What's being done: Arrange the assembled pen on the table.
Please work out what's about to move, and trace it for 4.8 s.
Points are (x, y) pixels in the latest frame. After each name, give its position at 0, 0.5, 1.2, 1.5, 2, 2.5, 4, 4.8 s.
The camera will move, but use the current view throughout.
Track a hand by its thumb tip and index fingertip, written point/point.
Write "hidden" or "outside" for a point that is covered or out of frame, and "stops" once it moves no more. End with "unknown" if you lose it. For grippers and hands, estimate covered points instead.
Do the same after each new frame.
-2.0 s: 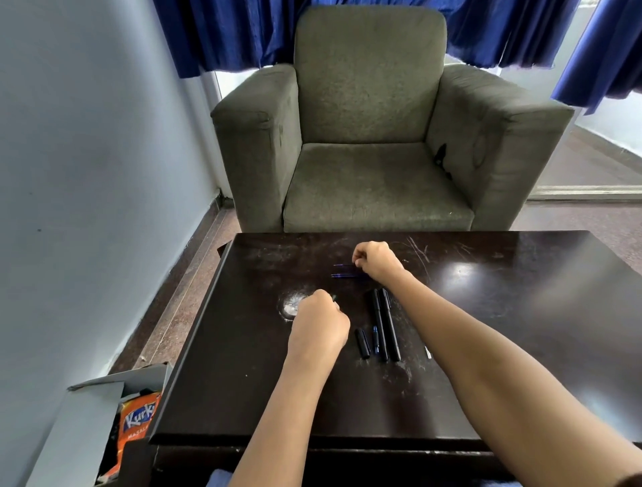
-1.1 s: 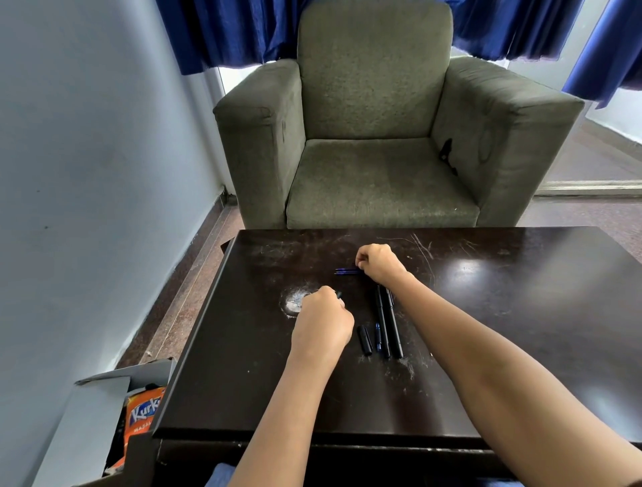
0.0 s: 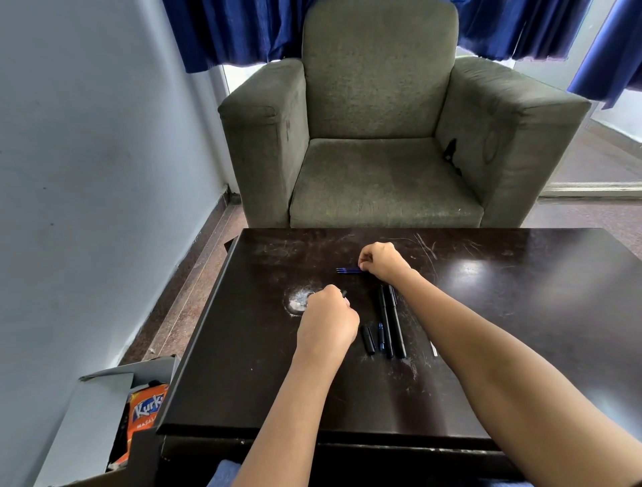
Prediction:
black pen barrel: (344, 294) (344, 294) (346, 292) (350, 291) (358, 289) (361, 288) (354, 284) (360, 288)
blue ink refill: (433, 347) (433, 347) (434, 331) (439, 322) (421, 263) (405, 268) (379, 275) (389, 283)
black pen grip with blue tip: (381, 336) (381, 336) (381, 336) (381, 336) (381, 336) (381, 336) (411, 265) (411, 251)
bunch of blue refills: (352, 270) (352, 270) (381, 296) stops
left hand: (338, 297)/(339, 295) (337, 298)/(337, 292) (337, 300)/(345, 291) (334, 296)/(351, 305) (354, 284)/(370, 299) (356, 281)/(372, 295) (349, 279)/(366, 292) (354, 283)/(370, 297)
right hand: (364, 268)/(360, 268) (365, 267)/(360, 268) (418, 316)/(433, 313) (431, 299)/(432, 306) (415, 240)/(406, 244) (392, 259)/(382, 262) (402, 263)/(420, 252) (404, 241)/(403, 243)

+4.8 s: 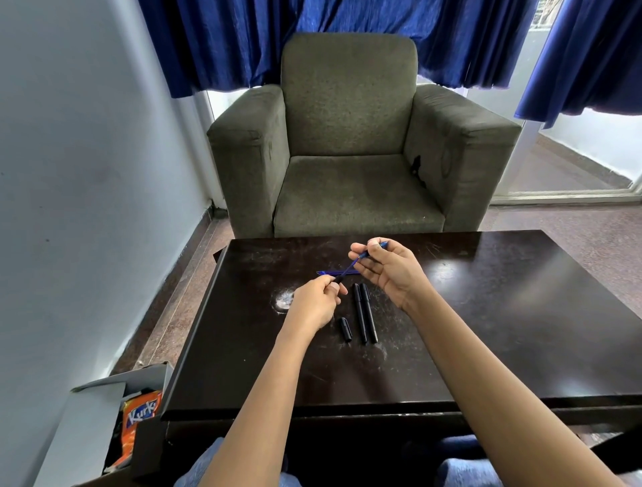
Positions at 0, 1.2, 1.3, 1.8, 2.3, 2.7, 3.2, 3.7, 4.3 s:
black pen grip with blue tip: (374, 250) (353, 260) stops
left hand: (330, 278)/(343, 289) (335, 269)/(343, 285) (341, 269)/(341, 279) (334, 261)/(339, 279) (336, 268)/(344, 286) (335, 268)/(344, 288) (346, 277)/(341, 280) (342, 272)/(340, 278) (339, 269)/(352, 289)
right hand: (369, 242)/(367, 244) (346, 252)/(344, 258) (348, 252)/(344, 256) (347, 252)/(345, 260) (347, 250)/(346, 261) (345, 252)/(345, 262) (345, 251)/(349, 264) (350, 255)/(348, 255) (353, 256)/(340, 245)

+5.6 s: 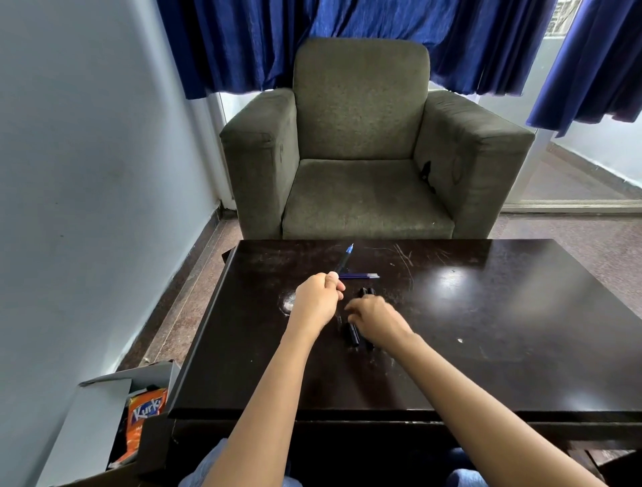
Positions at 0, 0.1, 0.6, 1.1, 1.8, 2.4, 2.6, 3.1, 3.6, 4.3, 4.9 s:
black pen barrel: (337, 273) (337, 273) (341, 274) (353, 280) (345, 283) (353, 285) (348, 289) (353, 300) (361, 305) stops
black pen grip with blue tip: (346, 256) (346, 257) (349, 257) (364, 264) hidden hidden hidden hidden hidden hidden hidden
black pen cap: (353, 335) (349, 338) (351, 315) (387, 250) (360, 269) (361, 266) (353, 275) (352, 293) stops
black capped pen: (363, 293) (363, 293) (363, 293) (363, 293) (363, 293) (363, 293) (363, 293) (363, 293) (370, 313) (368, 314) (363, 315)
black capped pen: (370, 292) (370, 292) (370, 292) (370, 292) (370, 292) (370, 292) (370, 292) (379, 315) (377, 314) (375, 314) (370, 315)
left hand: (328, 268)/(341, 288) (329, 269)/(341, 287) (330, 271)/(344, 291) (344, 276)/(356, 298) (335, 279)/(344, 297) (342, 289)/(345, 292) (340, 295)/(340, 297) (351, 310)/(347, 317) (361, 309)/(352, 308) (357, 314)/(352, 305) (352, 315)/(349, 307)
right hand: (352, 314)/(347, 309) (347, 325)/(346, 322) (348, 306)/(346, 295) (395, 242)/(400, 242) (353, 268)/(365, 260) (364, 270)/(366, 259) (387, 296)/(383, 286) (378, 321)/(374, 306) (376, 322)/(375, 307) (375, 320)/(375, 307) (371, 320)/(371, 307)

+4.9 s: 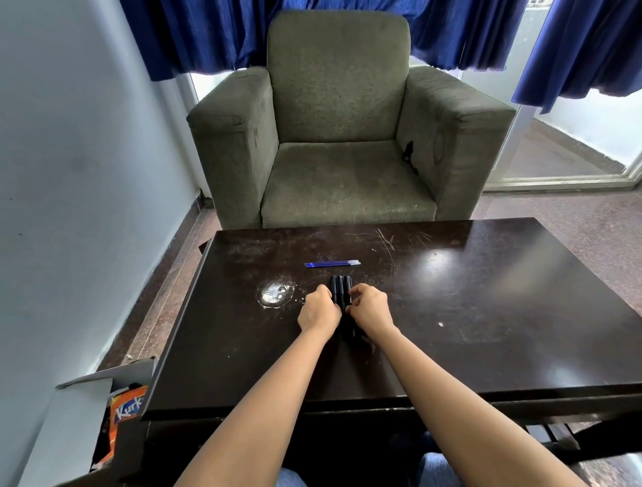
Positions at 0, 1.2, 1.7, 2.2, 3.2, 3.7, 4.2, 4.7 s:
black pen barrel: (334, 295) (309, 296) (316, 311) stops
black pen cap: (334, 283) (312, 285) stops
bunch of blue refills: (332, 264) (332, 264) (319, 261) (327, 266) (394, 293) (394, 288) stops
black capped pen: (341, 304) (318, 306) stops
black capped pen: (349, 303) (326, 305) stops
left hand: (332, 304)/(329, 295) (309, 300)/(305, 297) (308, 290)/(307, 288) (313, 283)/(313, 280) (398, 334)/(376, 285) (398, 336)/(382, 288) stops
right hand: (352, 309)/(351, 294) (329, 303)/(331, 294) (348, 266)/(336, 255) (356, 272)/(347, 270) (395, 305)/(395, 301) (391, 299)/(390, 298) stops

